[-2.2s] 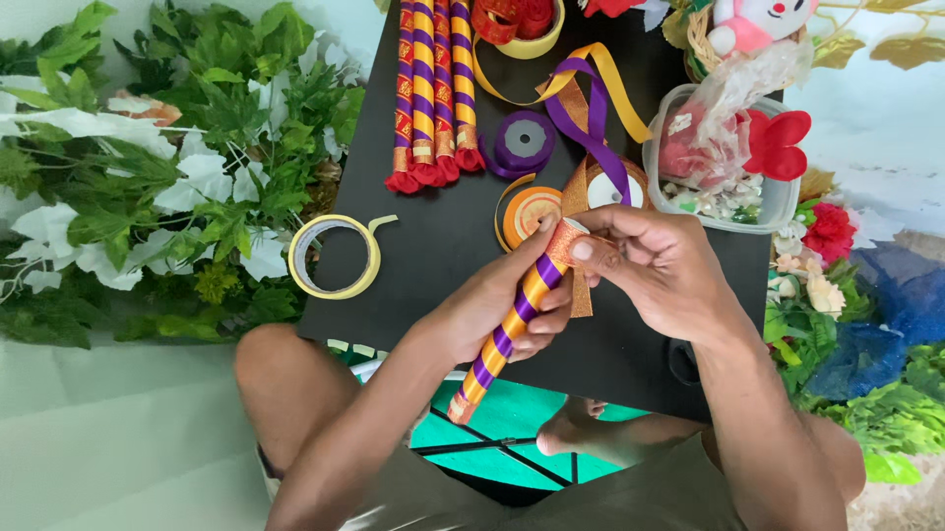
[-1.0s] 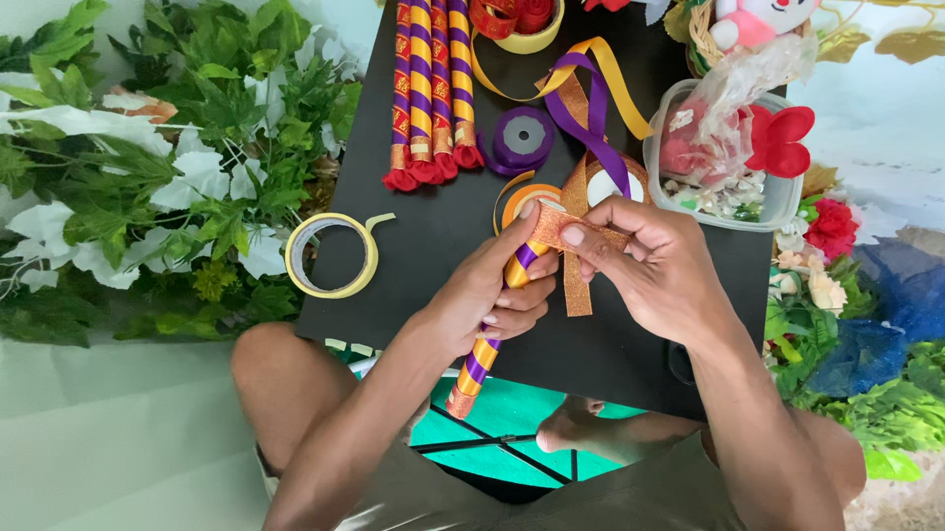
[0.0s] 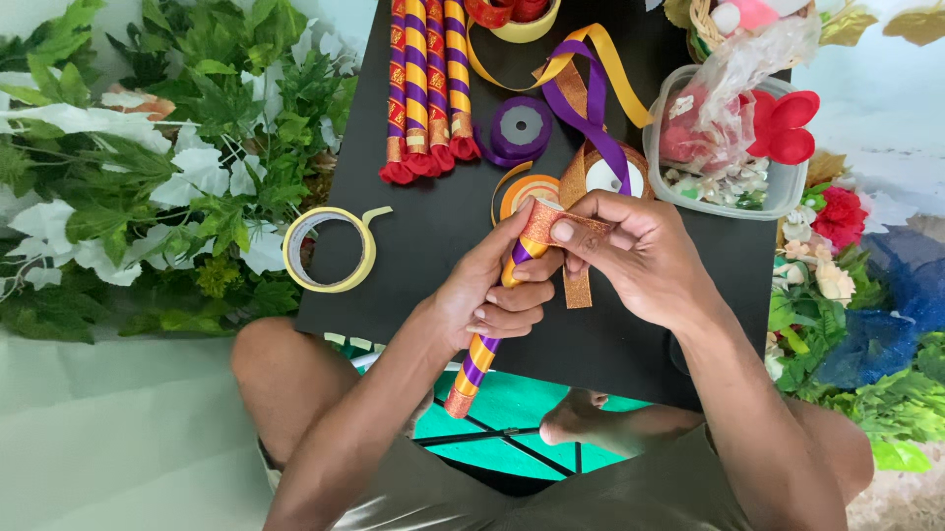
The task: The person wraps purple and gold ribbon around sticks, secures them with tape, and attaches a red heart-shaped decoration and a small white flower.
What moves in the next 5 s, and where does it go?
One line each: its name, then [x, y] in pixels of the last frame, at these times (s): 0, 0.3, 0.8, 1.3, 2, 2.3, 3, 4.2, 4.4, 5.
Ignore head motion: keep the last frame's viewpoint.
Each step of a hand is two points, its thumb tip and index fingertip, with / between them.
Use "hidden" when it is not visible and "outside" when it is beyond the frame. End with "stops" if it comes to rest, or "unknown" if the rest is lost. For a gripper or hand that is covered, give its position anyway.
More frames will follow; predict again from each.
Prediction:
left hand: [522, 197]/[521, 274] [525, 204]/[519, 281] [538, 197]/[562, 281] [547, 204]/[543, 281] [523, 186]/[524, 269] [523, 188]/[520, 270] [523, 195]/[516, 275] [541, 201]/[548, 276] [541, 203]/[546, 278] [530, 193]/[533, 272]
right hand: [556, 228]/[554, 240] [553, 233]/[537, 214] [556, 235]/[545, 225] [559, 233]/[550, 220] [565, 225]/[564, 237] [564, 223]/[564, 237] [555, 226]/[559, 240] [556, 230]/[547, 214] [558, 226]/[550, 215] [564, 228]/[563, 232]

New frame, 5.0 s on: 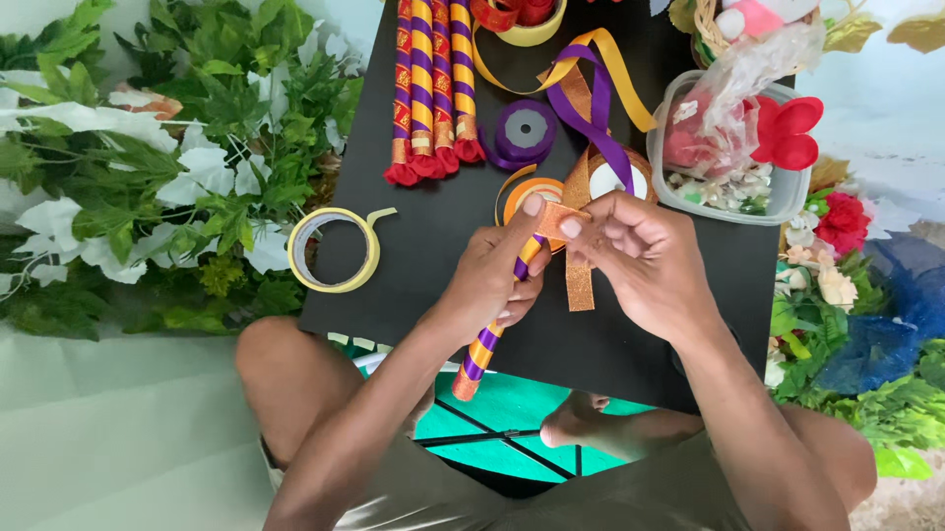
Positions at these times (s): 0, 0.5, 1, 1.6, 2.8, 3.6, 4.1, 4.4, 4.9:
purple and gold ribbon-wrapped stick: [509, 301] [507, 305] [505, 308] [509, 310] [519, 301] [523, 307] [523, 312] [520, 316] [527, 312]
left hand: [535, 194]/[536, 273] [529, 192]/[528, 268] [526, 191]/[522, 268] [526, 199]/[522, 274] [547, 206]/[551, 274] [538, 203]/[549, 276] [542, 206]/[548, 281] [540, 207]/[544, 287] [567, 217]/[570, 273]
right hand: [568, 230]/[566, 234] [570, 227]/[570, 240] [565, 225]/[566, 242] [557, 226]/[555, 221] [570, 229]/[576, 242] [569, 230]/[572, 244] [571, 238]/[574, 249] [567, 238]/[566, 210] [578, 230]/[572, 240]

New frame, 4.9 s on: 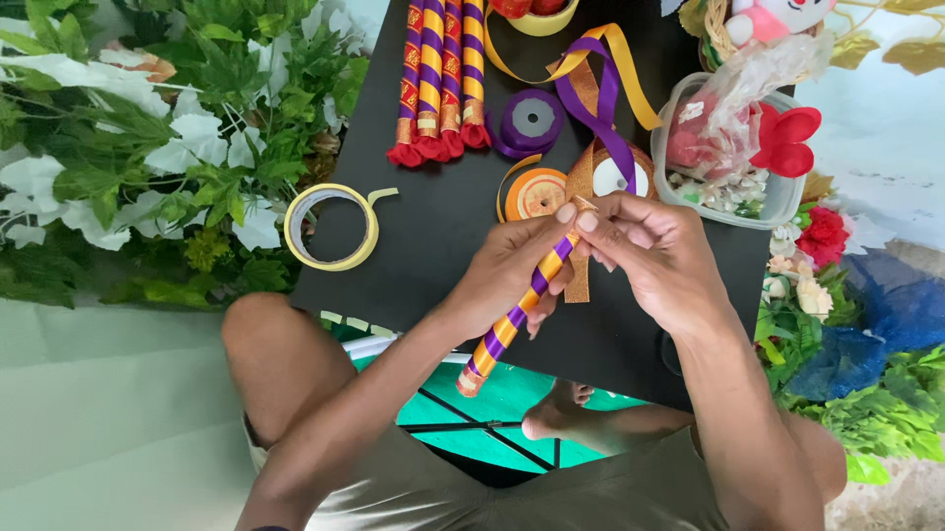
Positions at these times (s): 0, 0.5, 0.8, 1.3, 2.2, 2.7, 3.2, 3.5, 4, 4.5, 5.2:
purple and gold ribbon-wrapped stick: [526, 299] [520, 293] [506, 299] [350, 220] [330, 232] [448, 254] [519, 288] stops
small piece of masking tape: hidden hidden hidden hidden [410, 339] [538, 240] [563, 207] [557, 205] [557, 207] [559, 205] hidden
left hand: [573, 205]/[572, 262] [568, 212]/[575, 263] [562, 213]/[558, 263] [332, 125]/[393, 168] [318, 138]/[364, 171] [464, 166]/[501, 203] [543, 202]/[567, 230] [543, 204]/[564, 233] [548, 206]/[566, 232] [553, 210]/[567, 234] [550, 212]/[564, 246]
right hand: [580, 221]/[573, 231] [578, 215]/[575, 230] [565, 215]/[565, 230] [489, 335]/[467, 330] [414, 345]/[411, 347] [544, 246]/[554, 249] [574, 207]/[574, 213] [569, 210]/[571, 217] [568, 205]/[570, 223] stops

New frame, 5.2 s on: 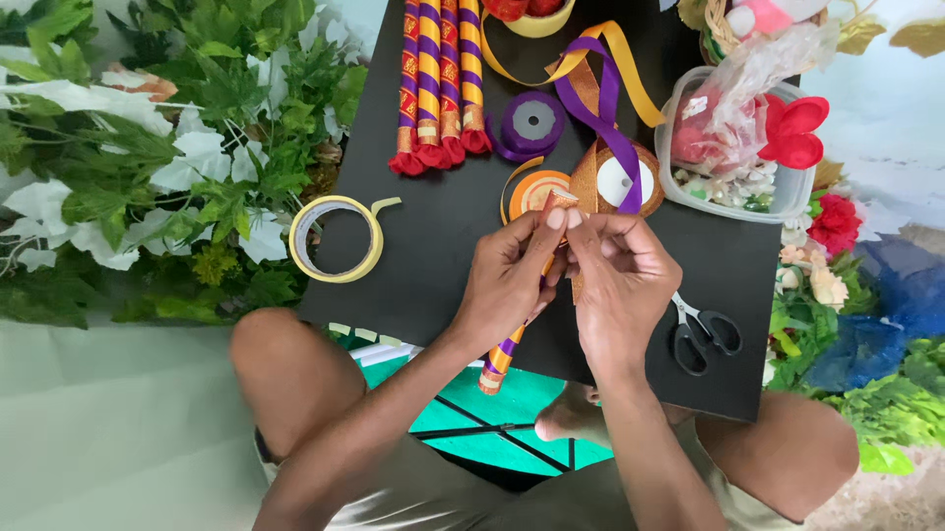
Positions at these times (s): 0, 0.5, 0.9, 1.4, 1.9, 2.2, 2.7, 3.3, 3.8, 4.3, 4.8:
purple and gold ribbon-wrapped stick: [526, 292] [525, 299] [526, 299] [522, 314] [521, 318] [527, 317] [523, 318] [525, 316] [525, 313] [520, 316] [536, 338]
left hand: [556, 216]/[572, 249] [557, 214]/[568, 260] [556, 207]/[569, 260] [561, 212]/[560, 271] [557, 210]/[575, 263] [566, 211]/[571, 277] [558, 212]/[573, 268] [558, 209]/[575, 260] [555, 207]/[570, 258] [556, 207]/[571, 260] [572, 228]/[582, 279]
right hand: [571, 212]/[575, 231] [576, 221]/[580, 229] [591, 214]/[582, 206] [580, 230]/[576, 227] [585, 224]/[574, 230] [584, 228]/[574, 225] [582, 231]/[573, 231] [580, 227]/[569, 234] [586, 227]/[574, 238] [583, 221]/[571, 236] [601, 241]/[598, 275]

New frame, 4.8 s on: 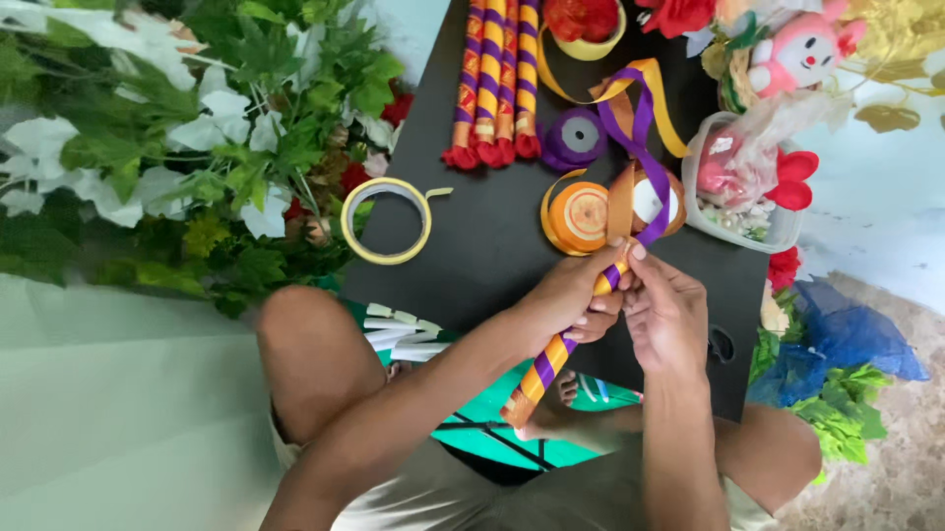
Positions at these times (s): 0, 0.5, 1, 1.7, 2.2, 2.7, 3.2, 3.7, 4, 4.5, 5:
purple and gold ribbon-wrapped stick: [570, 333] [555, 328] [499, 273] [541, 213] [526, 167] [520, 165] [522, 175] [514, 170] [525, 171] [518, 286] [525, 335]
left hand: [622, 236]/[624, 283] [608, 221]/[598, 278] [491, 167]/[517, 206] [419, 205]/[418, 183] [429, 254]/[370, 183] [308, 304]/[293, 305] [320, 314]/[316, 316] [462, 267]/[475, 275] [477, 276]/[487, 277] [499, 207]/[529, 243] [533, 249]/[562, 283]
right hand: [635, 251]/[628, 281] [617, 240]/[605, 269] [499, 339]/[494, 334] [538, 282]/[538, 267] [514, 223]/[530, 220] [504, 224]/[524, 217] [517, 227]/[542, 219] [485, 242]/[522, 245] [505, 242]/[526, 253] [535, 392]/[528, 372] [791, 186]/[807, 201]

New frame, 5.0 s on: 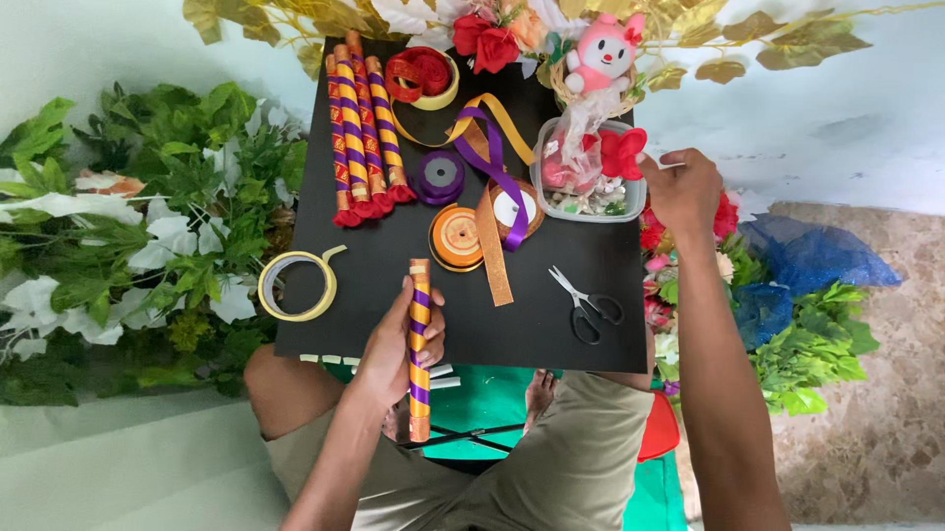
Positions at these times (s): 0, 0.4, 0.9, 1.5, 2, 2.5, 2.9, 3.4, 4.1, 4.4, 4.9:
purple and gold ribbon-wrapped stick: [419, 350] [419, 346] [420, 347] [411, 340] [406, 335] [413, 309] [418, 307] [424, 303] [433, 308] [435, 308] [428, 304]
red four-petal fabric flower: [622, 153] [626, 155] [624, 153] [627, 151] [625, 149] [613, 151] [452, 247] [445, 256] [457, 271] stops
left hand: [407, 279]/[442, 299] [412, 276]/[444, 298] [416, 275]/[449, 301] [411, 269]/[439, 301] [406, 268]/[433, 298] [425, 241]/[448, 283] [413, 228]/[454, 295] [403, 253]/[447, 303] [439, 269]/[441, 322] [450, 270]/[441, 319] [444, 268]/[436, 315]
right hand: [637, 160]/[659, 167] [641, 171]/[649, 167] [638, 169]/[642, 158] [637, 148]/[642, 154] [631, 148]/[635, 145] [613, 151]/[622, 143] [479, 245]/[480, 230] [458, 261]/[458, 250] [463, 278]/[462, 272] [465, 275]/[463, 275] [623, 196]/[620, 186]

